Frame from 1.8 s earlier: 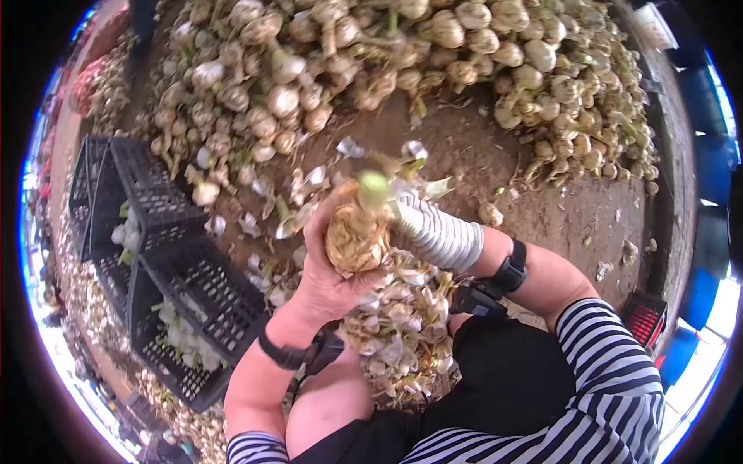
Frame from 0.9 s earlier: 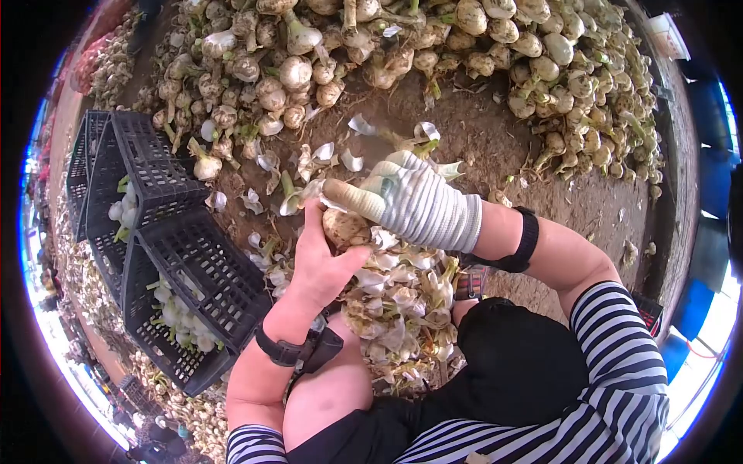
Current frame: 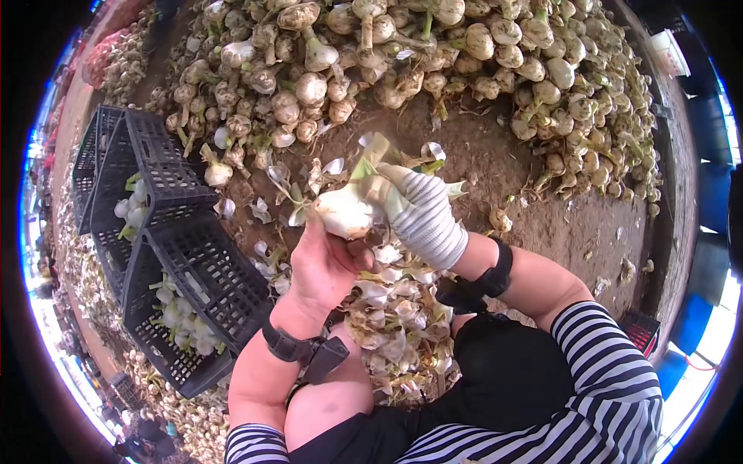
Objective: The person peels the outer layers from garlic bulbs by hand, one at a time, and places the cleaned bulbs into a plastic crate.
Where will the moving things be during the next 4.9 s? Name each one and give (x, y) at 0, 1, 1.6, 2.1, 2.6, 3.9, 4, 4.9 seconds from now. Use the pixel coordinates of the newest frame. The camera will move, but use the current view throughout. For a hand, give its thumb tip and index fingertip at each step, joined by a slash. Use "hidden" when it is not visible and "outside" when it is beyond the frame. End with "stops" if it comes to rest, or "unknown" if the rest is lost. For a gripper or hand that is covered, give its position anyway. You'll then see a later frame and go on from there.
garlic bulb: (345, 213) (330, 215) (329, 229) (331, 223) (328, 214) (342, 219) (337, 218) (335, 209)
left hand: (301, 204)/(346, 195) (328, 236)/(312, 187) (313, 237)/(320, 189) (321, 230)/(303, 179) (298, 217)/(308, 189) (319, 228)/(318, 198) (322, 235)/(316, 200) (309, 224)/(310, 193)
right hand: (373, 179)/(362, 186) (382, 198)/(373, 194) (378, 201)/(376, 196) (349, 227)/(345, 206) (361, 217)/(358, 172) (385, 181)/(384, 178) (398, 150)/(389, 151) (380, 154)/(377, 151)

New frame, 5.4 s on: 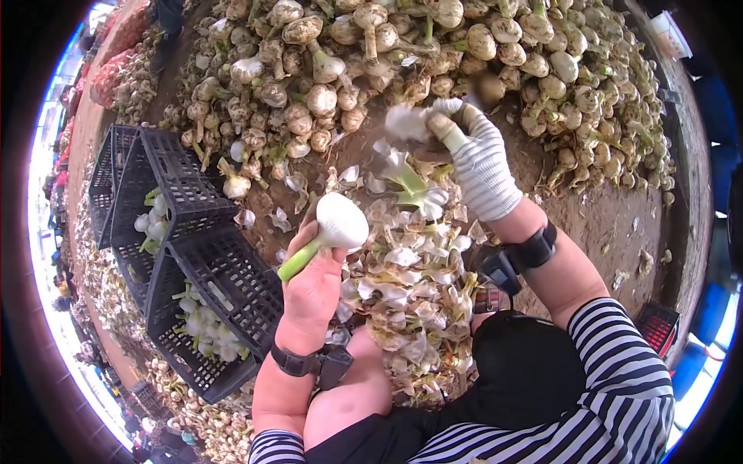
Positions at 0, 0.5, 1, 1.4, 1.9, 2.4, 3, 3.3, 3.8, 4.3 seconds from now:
garlic bulb: (341, 223) (126, 231) hidden hidden hidden hidden hidden hidden hidden hidden
garlic bulb: hidden hidden (453, 116) (375, 242) (370, 240) (371, 244) (357, 218) (357, 218) (367, 221) (352, 214)
left hand: (324, 247)/(317, 215) (142, 262)/(150, 219) (380, 227)/(353, 175) (408, 256)/(376, 206) (390, 259)/(364, 218) (393, 258)/(366, 217) (364, 217)/(357, 202) (339, 214)/(361, 201) (355, 225)/(345, 201) (350, 236)/(339, 221)
right hand: (424, 128)/(421, 117) (515, 112)/(528, 93) (475, 135)/(469, 125) (381, 215)/(364, 177) (385, 231)/(361, 187) (399, 235)/(359, 211) (384, 201)/(368, 168) (381, 191)/(369, 183) (385, 195)/(376, 195) (374, 226)/(387, 215)

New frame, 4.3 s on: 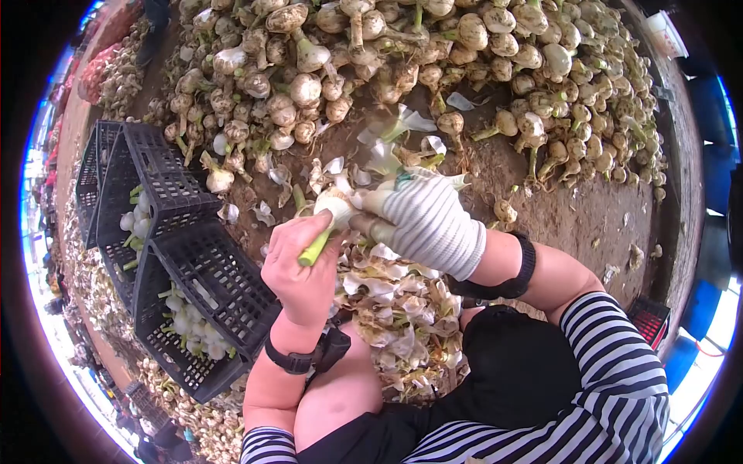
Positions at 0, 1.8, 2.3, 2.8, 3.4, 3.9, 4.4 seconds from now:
garlic bulb: (334, 209) (308, 199) hidden hidden hidden hidden hidden
garlic bulb: (450, 123) (450, 123) (424, 137) (344, 239) (351, 238) (345, 227) (347, 245)
left hand: (333, 231)/(321, 216) (267, 217)/(274, 208) (304, 215)/(288, 193) (365, 258)/(339, 203) (368, 265)/(349, 196) (330, 211)/(353, 207) (333, 253)/(354, 212)
right hand: (358, 221)/(371, 209) (354, 221)/(354, 204) (420, 147)/(426, 124) (347, 233)/(319, 200) (375, 230)/(335, 203) (376, 218)/(354, 176) (377, 243)/(360, 234)

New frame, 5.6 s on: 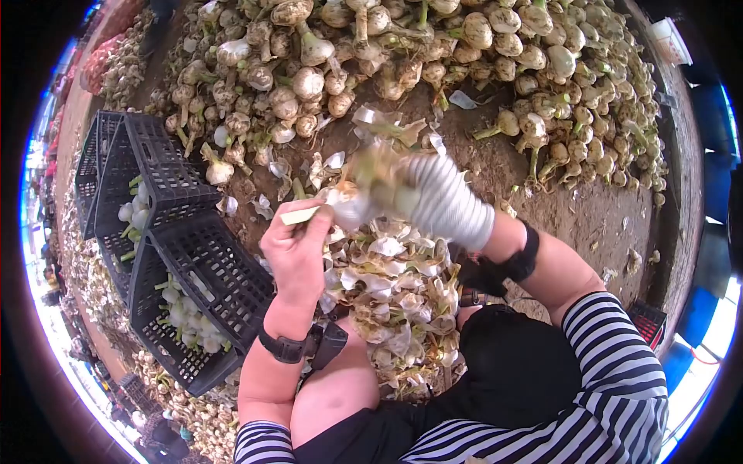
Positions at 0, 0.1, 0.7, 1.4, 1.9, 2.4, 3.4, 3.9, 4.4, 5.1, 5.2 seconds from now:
garlic bulb: (346, 206) (338, 210) (347, 209) (256, 213) hidden hidden hidden hidden hidden hidden hidden
garlic bulb: (507, 123) (507, 123) (507, 123) (507, 123) (423, 143) (350, 232) (350, 210) (349, 202) (335, 217) (305, 214) (294, 211)
left hand: (326, 212)/(322, 201) (315, 213)/(311, 205) (332, 231)/(322, 222) (229, 222)/(231, 216) (308, 241)/(263, 181) (380, 242)/(344, 196) (371, 224)/(340, 189) (338, 212)/(328, 186) (334, 237)/(322, 187) (272, 197)/(310, 178) (261, 194)/(300, 172)
right hand: (375, 197)/(378, 181) (388, 157)/(391, 145) (383, 159)/(393, 156) (373, 302)/(372, 291) (432, 151)/(427, 136) (362, 219)/(320, 193) (370, 179)/(354, 165) (378, 177)/(367, 171) (372, 161)/(388, 124) (330, 236)/(327, 234) (343, 327)/(333, 324)

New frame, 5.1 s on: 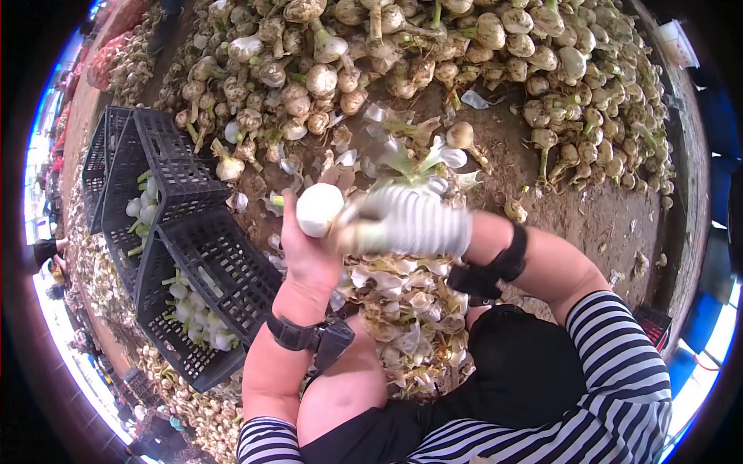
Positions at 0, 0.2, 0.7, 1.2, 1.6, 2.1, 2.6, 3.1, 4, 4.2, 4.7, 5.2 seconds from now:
garlic bulb: (461, 136) (461, 136) (451, 137) (376, 227) (372, 223) (368, 228) (370, 211) (380, 209) (307, 187) (344, 188) (106, 176) hidden
garlic bulb: (543, 138) (543, 138) (543, 138) (543, 138) (543, 138) (543, 138) (543, 138) (543, 138) (543, 138) (543, 138) (543, 138) (376, 224)
left hand: (285, 193)/(324, 175) (275, 190)/(314, 169) (291, 191)/(300, 171) (387, 251)/(361, 198) (372, 249)/(358, 193) (360, 211)/(365, 202) (389, 226)/(352, 190) (369, 227)/(358, 186) (280, 207)/(286, 195) (307, 206)/(318, 191) (129, 240)/(142, 205) (389, 230)/(378, 189)
right hand: (345, 232)/(341, 230) (356, 324)/(346, 321) (440, 154)/(451, 128) (376, 211)/(356, 158) (393, 223)/(354, 193) (398, 221)/(361, 193) (377, 181)/(362, 167) (398, 173)/(389, 170) (429, 125)/(428, 105) (361, 189)/(353, 153) (495, 151)/(500, 126) (423, 213)/(412, 174)

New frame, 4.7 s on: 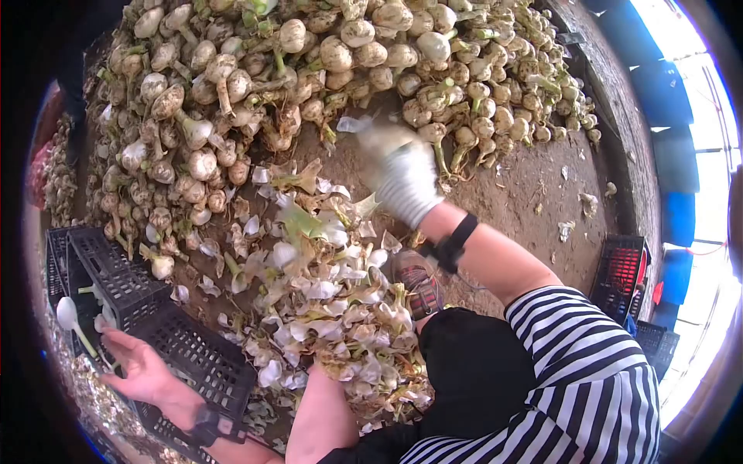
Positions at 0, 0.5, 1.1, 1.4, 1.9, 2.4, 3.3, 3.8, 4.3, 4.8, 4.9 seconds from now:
garlic bulb: (432, 132) (289, 282) (267, 286) (278, 287) (276, 271) (272, 268) (232, 294) (244, 273) (223, 278) hidden hidden
left hand: (104, 359)/(102, 326) (284, 294)/(269, 256) (283, 309)/(244, 264) (284, 305)/(252, 260) (285, 282)/(245, 266) (256, 286)/(240, 263) (187, 293)/(208, 256) (214, 289)/(215, 267) (195, 302)/(198, 270) (160, 307)/(174, 274) (175, 295)/(190, 267)
right hand: (373, 173)/(369, 147) (310, 266)/(285, 236) (276, 275)/(227, 251) (278, 279)/(239, 270) (258, 252)/(253, 236) (266, 247)/(263, 242) (267, 280)/(261, 246) (268, 190)/(266, 179) (252, 254)/(239, 242) (425, 103)/(451, 78) (427, 109)/(442, 78)

